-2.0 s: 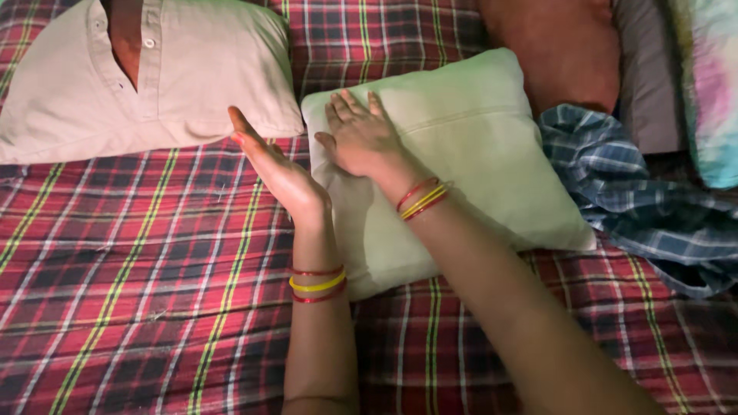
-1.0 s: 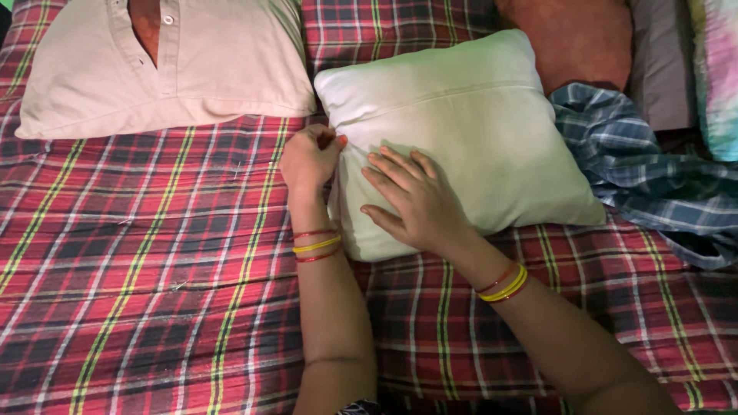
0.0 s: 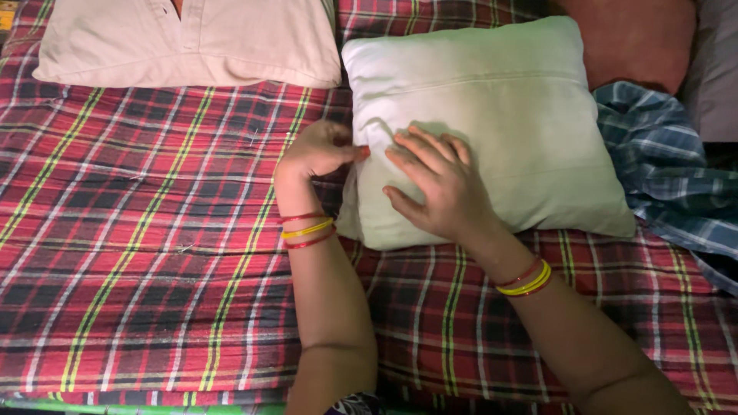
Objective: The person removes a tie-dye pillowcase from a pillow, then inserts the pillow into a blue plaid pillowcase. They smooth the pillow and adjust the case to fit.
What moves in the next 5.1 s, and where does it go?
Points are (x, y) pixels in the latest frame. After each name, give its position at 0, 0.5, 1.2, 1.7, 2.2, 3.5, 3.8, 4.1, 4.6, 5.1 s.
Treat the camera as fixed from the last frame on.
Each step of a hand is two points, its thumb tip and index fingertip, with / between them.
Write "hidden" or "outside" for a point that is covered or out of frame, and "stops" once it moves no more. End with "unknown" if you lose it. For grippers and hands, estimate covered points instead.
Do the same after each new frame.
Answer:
white square pillow: (482, 136) (535, 121) (540, 113) (517, 119) (488, 137) stops
left hand: (365, 150)/(354, 148) (500, 110)/(508, 116) (488, 101)/(501, 105) (420, 72)/(440, 71) (382, 137)/(378, 139) (351, 99)/(354, 105) (352, 104)/(363, 100) (365, 113)/(370, 106) (366, 114)/(365, 108) (345, 122)/(338, 122)
right hand: (391, 189)/(393, 150) (564, 138)/(567, 101) (510, 101)/(507, 65) (445, 57)/(448, 45) (388, 83)/(390, 65) (391, 103)/(396, 97) stops

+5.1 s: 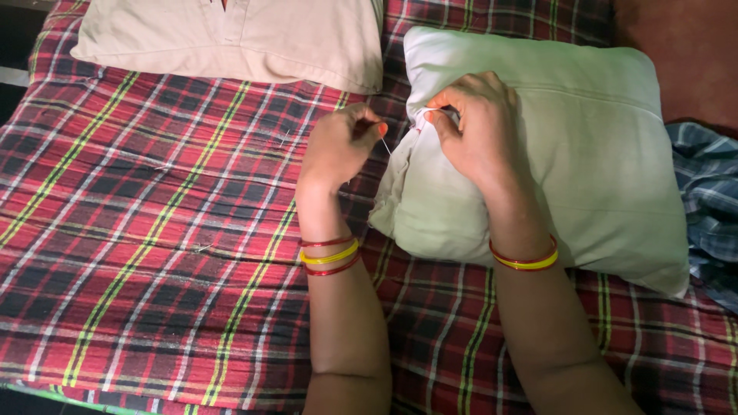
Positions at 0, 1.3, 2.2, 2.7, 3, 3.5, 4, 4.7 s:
white square pillow: (535, 161) (528, 150) (574, 67) (509, 139) stops
left hand: (381, 129)/(373, 128) (539, 133)/(515, 70) (460, 129)/(445, 86) (380, 57)/(371, 30) (534, 109)/(545, 64) (486, 118)/(437, 69) (458, 106)/(410, 76) (415, 69)/(385, 38)
right hand: (429, 117)/(436, 111) (561, 114)/(576, 82) (658, 144)/(681, 109) outside (535, 126)/(571, 89) (676, 57)/outside (485, 64)/(516, 32) (452, 7)/outside

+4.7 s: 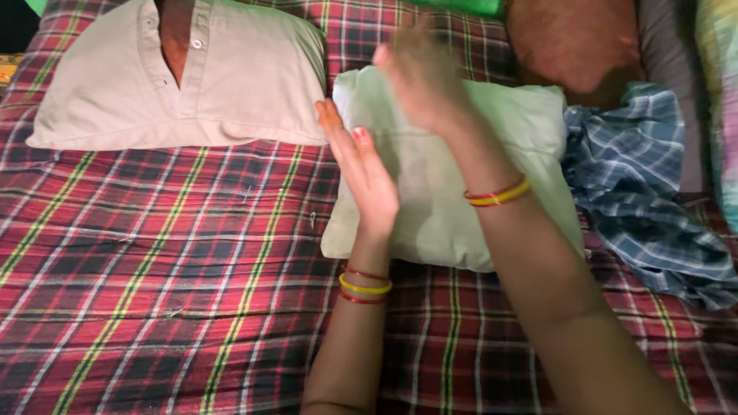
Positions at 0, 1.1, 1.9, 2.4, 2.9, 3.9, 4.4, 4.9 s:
blue plaid pillowcase: (640, 196) (640, 196) (640, 196) (646, 193) (594, 170) (477, 176) (486, 139) (512, 145)
left hand: (361, 131)/(329, 103) (460, 163)/(426, 125) (481, 169)/(451, 122) (549, 231)/(545, 184) (473, 178)/(477, 166) (377, 169)/(353, 153) (373, 196)/(374, 164) (358, 176)/(249, 93)
right hand: (389, 67)/(403, 48) (512, 137)/(545, 100) (530, 179)/(544, 152) (650, 218)/(682, 196) (598, 189)/(580, 145) (616, 165)/(633, 168) (623, 143)/(629, 136) outside

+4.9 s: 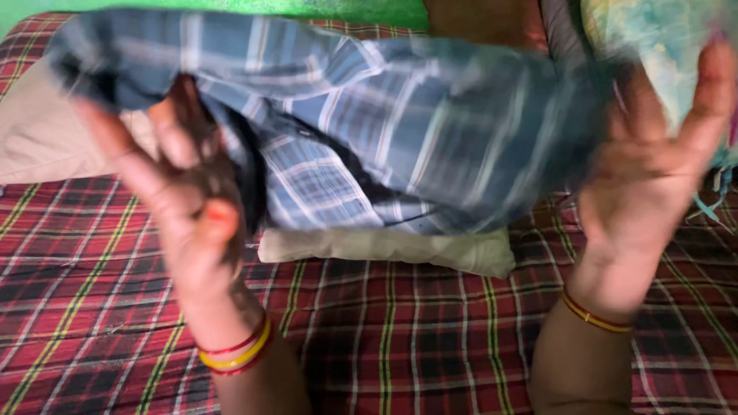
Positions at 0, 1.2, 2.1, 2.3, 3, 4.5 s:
blue plaid pillowcase: (357, 127) (358, 144) (350, 165) (367, 164) (343, 175) (334, 181)
left hand: (211, 165)/(112, 105) (322, 216)/(295, 180) (429, 200)/(411, 174) (454, 231)/(438, 199) (330, 138)/(355, 127) (374, 148)/(368, 145)
right hand: (608, 122)/(662, 60) (483, 151)/(480, 166) (481, 137)/(479, 155) (519, 124)/(513, 125) (434, 150)/(436, 124) (423, 162)/(420, 134)

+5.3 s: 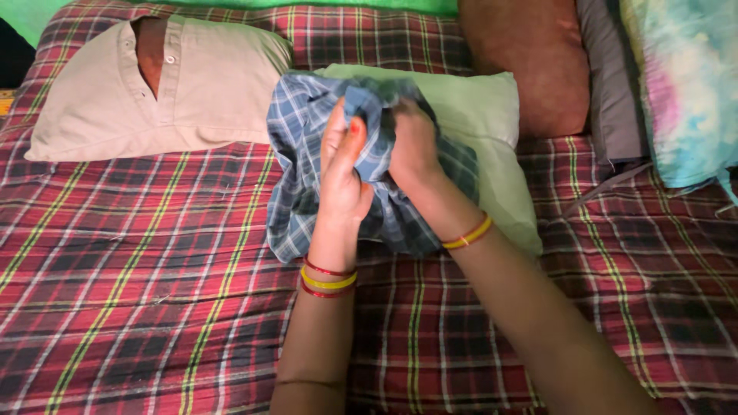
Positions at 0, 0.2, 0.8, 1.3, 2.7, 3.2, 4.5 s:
blue plaid pillowcase: (369, 167) (361, 156) (375, 146) (370, 158) outside (455, 149) (440, 169)
left hand: (349, 122)/(355, 89) (271, 118)/(287, 86) (318, 109)/(338, 99) (303, 112)/(336, 100) outside (348, 137)/(328, 116) (349, 67)/(327, 77)
right hand: (381, 127)/(379, 119) (371, 130)/(357, 98) (397, 33)/(402, 17) (460, 99)/(470, 86) outside (578, 146)/(568, 136) (527, 73)/(535, 80)

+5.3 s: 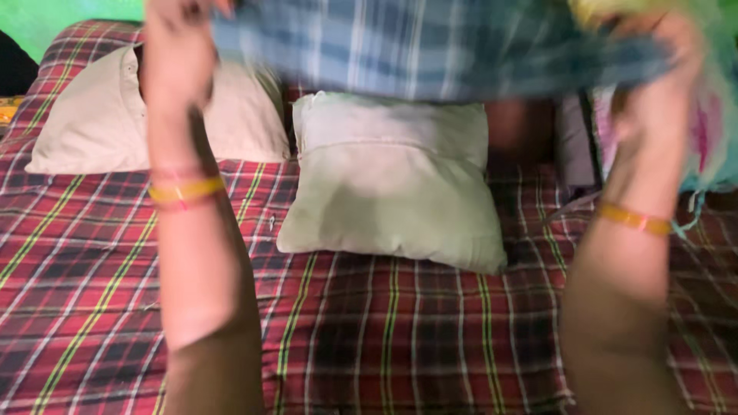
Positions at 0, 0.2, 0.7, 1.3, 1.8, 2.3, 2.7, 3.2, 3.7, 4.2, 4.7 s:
blue plaid pillowcase: (421, 46) (398, 135) (399, 155) (409, 183) (404, 183) (405, 182) (406, 180) (404, 187) (409, 193) (401, 194) (401, 196)
left hand: (235, 57)/(244, 51) (259, 164)/(273, 154) (312, 179)/(290, 149) (345, 148)/(340, 126) (358, 139)/(353, 125) (333, 114)/(334, 111) (321, 111)/(322, 104) (301, 151)/(291, 126) (323, 153)/(302, 124) (296, 155)/(284, 139) (301, 164)/(290, 150)
right hand: (597, 68)/(605, 56) (553, 165)/(538, 160) (500, 187)/(513, 162) (471, 177)/(484, 159) (383, 152)/(389, 144) (377, 162)/(391, 151) (387, 156)/(416, 129) (482, 146)/(497, 137) (512, 167)/(514, 162) (501, 170)/(516, 148) (510, 165)/(504, 157)

